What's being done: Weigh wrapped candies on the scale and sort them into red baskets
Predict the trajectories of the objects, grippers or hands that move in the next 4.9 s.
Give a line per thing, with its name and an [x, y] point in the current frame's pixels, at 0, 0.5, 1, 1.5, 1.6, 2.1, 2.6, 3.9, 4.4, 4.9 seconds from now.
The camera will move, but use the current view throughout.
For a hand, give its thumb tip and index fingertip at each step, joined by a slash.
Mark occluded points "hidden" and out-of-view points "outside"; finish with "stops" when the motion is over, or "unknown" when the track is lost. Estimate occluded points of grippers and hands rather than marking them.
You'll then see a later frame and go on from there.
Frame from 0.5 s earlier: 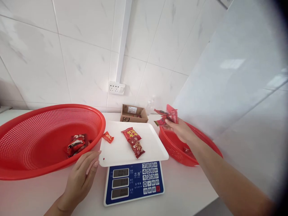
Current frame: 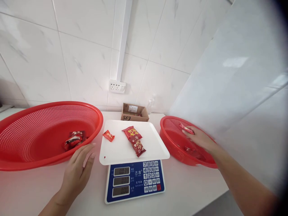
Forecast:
pink candy packet: [163, 119] [153, 126] [140, 138] [145, 136] [140, 132] [106, 140] [156, 128] [149, 139] stops

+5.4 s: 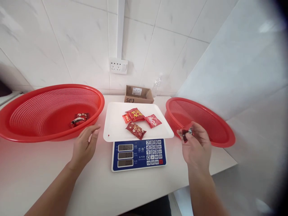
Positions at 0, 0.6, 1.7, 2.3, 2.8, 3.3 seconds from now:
small black and red candy: [186, 134] [182, 151] [181, 148] [176, 150] [177, 150] [175, 147]
left hand: [97, 131]/[100, 127] [99, 132]/[102, 128] [102, 126]/[100, 128] [107, 131]/[105, 128] [101, 127]/[101, 128] [67, 129]/[76, 132]
right hand: [184, 134]/[189, 126] [184, 139]/[178, 141] [179, 137]/[176, 139] [175, 140]/[172, 144] [175, 139]/[172, 142] [173, 139]/[171, 140]

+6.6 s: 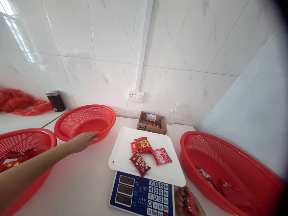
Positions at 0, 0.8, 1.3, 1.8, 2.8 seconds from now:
red candy packet with yellow characters: [143, 144] [146, 144] [128, 126] [97, 130] [97, 130]
dark red candy packet: [140, 164] [147, 154] [127, 131] hidden hidden
small black and red candy: [190, 204] [188, 194] [188, 194] [187, 194] [168, 168]
left hand: [98, 137]/[99, 132] [148, 163]/[153, 150] [128, 133]/[132, 124] unknown
right hand: [185, 188]/[184, 189] [182, 180]/[184, 185] [182, 180]/[184, 184] [182, 181]/[184, 185] [162, 155]/[165, 147]

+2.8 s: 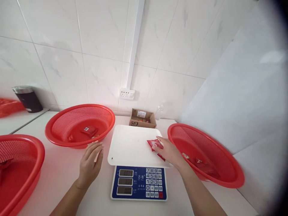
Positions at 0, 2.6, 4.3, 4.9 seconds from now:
pink candy packet: [154, 145] [80, 135] stops
small orange candy: hidden hidden [194, 148] [136, 153]
right hand: [156, 146]/[157, 139] [184, 147]/[186, 149] [191, 147]/[197, 150] [146, 141]/[147, 137]

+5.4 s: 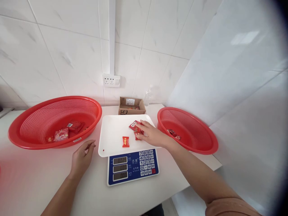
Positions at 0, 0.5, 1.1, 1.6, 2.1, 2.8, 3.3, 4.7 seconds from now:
red and white candy with gold edges: hidden hidden hidden hidden [174, 127] [157, 130] [143, 133] [143, 133]
left hand: [94, 144]/[94, 142] [94, 145]/[95, 142] [95, 144]/[96, 141] [95, 144]/[96, 142] [95, 145]/[96, 142] [95, 144]/[96, 142] [95, 144]/[96, 142] [85, 147]/[85, 147]
right hand: [136, 136]/[135, 124] [131, 145]/[130, 128] [167, 128]/[168, 121] unknown

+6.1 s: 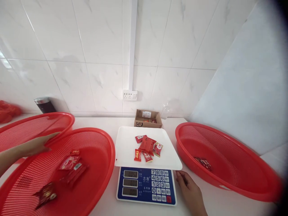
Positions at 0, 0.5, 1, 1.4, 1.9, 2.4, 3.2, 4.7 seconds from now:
red plastic basket: [34, 131] [34, 131] [69, 128] [89, 126] stops
small orange candy: [138, 155] [138, 155] [138, 155] [138, 155] [139, 153] [122, 148] [93, 140] [93, 140]
plain red candy packet: [148, 145] [148, 145] [148, 145] [148, 145] [148, 145] [148, 145] [145, 143] [139, 134]
red and white candy with gold edges: [158, 149] [158, 149] [158, 149] [158, 149] [158, 149] [157, 148] [158, 151] [148, 141]
right hand: [178, 173]/[176, 173] [177, 172]/[176, 173] [177, 173]/[176, 174] [177, 173]/[176, 174] [184, 173]/[182, 171] [163, 153]/[161, 146] [157, 153]/[151, 146] [146, 143]/[145, 133]

